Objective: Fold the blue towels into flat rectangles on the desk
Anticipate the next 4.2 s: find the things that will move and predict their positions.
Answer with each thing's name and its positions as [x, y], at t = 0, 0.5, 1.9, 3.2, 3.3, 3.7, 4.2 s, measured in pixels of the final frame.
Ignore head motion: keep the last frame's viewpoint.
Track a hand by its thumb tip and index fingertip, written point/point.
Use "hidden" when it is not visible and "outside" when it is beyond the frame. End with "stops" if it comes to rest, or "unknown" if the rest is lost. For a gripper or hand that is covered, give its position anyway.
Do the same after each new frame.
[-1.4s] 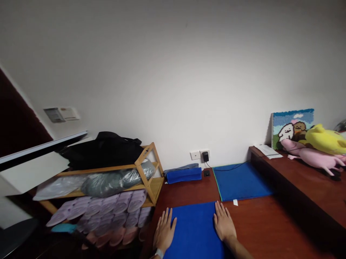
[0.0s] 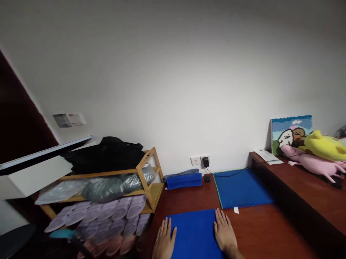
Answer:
blue square towel: [195, 239] [195, 241] [196, 250] [196, 251] [196, 252] [196, 254] [188, 251]
left hand: [174, 229]/[169, 218] [174, 229]/[170, 218] [176, 228]/[170, 217] [176, 228]/[171, 218] [176, 228]/[171, 218] [176, 228]/[171, 217] [210, 226]/[209, 215]

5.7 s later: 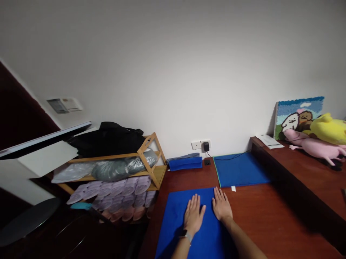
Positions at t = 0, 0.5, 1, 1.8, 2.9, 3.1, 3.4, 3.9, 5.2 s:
left hand: [203, 207]/[200, 195] [178, 210]/[173, 200] [177, 209]/[172, 200] [177, 217]/[172, 205] [198, 233]/[194, 216] [177, 234]/[172, 219] [178, 233]/[172, 219] [209, 234]/[205, 215] [202, 227]/[198, 209]
right hand: [214, 198]/[215, 189] [214, 199]/[215, 189] [214, 209]/[216, 198] [214, 209]/[216, 197] [217, 224]/[218, 210] [216, 224]/[218, 209] [216, 234]/[218, 218] [218, 238]/[218, 220] [217, 222]/[218, 208]

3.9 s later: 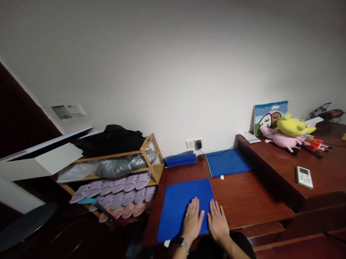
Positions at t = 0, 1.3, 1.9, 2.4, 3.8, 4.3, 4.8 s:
left hand: [201, 213]/[198, 200] [196, 208]/[193, 195] [172, 209]/[166, 201] [172, 210]/[166, 202] [174, 202]/[168, 195] [200, 188]/[197, 181] [168, 196]/[165, 189]
right hand: [209, 215]/[209, 203] [208, 204]/[209, 194] [208, 204]/[209, 194] [205, 195]/[207, 187] [204, 187]/[206, 180] stops

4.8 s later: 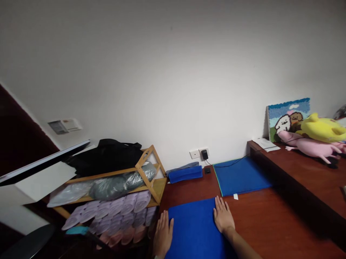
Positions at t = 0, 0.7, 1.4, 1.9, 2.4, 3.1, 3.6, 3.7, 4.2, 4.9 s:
blue square towel: [195, 230] [199, 232] [199, 235] [192, 229] [197, 229] [198, 238] [196, 238] [194, 238] [197, 240] [198, 240]
left hand: [172, 220]/[168, 209] [184, 213]/[178, 204] [182, 214]/[176, 205] [212, 207]/[208, 196] [183, 214]/[179, 205] [181, 214]/[176, 206] [200, 216]/[197, 203] [216, 222]/[214, 208] [178, 233]/[173, 221] [184, 230]/[179, 217]
right hand: [215, 208]/[216, 197] [215, 208]/[216, 197] [215, 207]/[216, 197] [216, 208]/[215, 197] [215, 207]/[216, 196] [216, 215]/[217, 204] [217, 218]/[218, 206] [217, 221]/[217, 207] [216, 218]/[218, 206] [220, 235]/[221, 219]

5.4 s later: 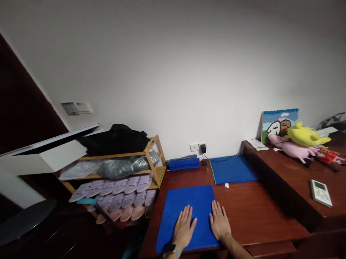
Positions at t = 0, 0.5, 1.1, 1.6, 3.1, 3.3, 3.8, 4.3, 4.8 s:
blue square towel: [189, 215] [192, 217] [191, 215] [190, 217] [190, 212] [187, 210] [191, 211] [191, 210] [185, 207]
left hand: [194, 220]/[191, 207] [178, 223]/[172, 212] [189, 220]/[187, 207] [182, 228]/[179, 215] [174, 223]/[173, 210] [200, 203]/[198, 194] [174, 201]/[171, 194] [172, 202]/[170, 194] [204, 197]/[202, 189]
right hand: [211, 214]/[212, 203] [211, 221]/[213, 208] [214, 229]/[213, 215] [214, 229]/[213, 215] [207, 196]/[209, 188] stops

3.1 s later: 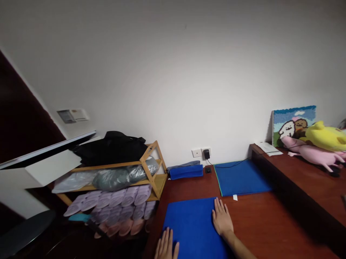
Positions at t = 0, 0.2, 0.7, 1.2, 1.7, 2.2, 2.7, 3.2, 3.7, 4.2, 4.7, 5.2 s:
blue square towel: [193, 230] [190, 228] [195, 228] [194, 227] [188, 223] [195, 225] [195, 224] [194, 224] [195, 231] [194, 230] [191, 231] [194, 239]
left hand: [175, 243]/[174, 227] [205, 220]/[203, 207] [176, 215]/[172, 205] [174, 216]/[171, 206] [209, 210]/[207, 200] [175, 213]/[172, 204] [185, 211]/[183, 200] [191, 210]/[188, 200] [176, 212]/[172, 204] [176, 210]/[171, 203] [205, 211]/[201, 201] [171, 220]/[168, 210]

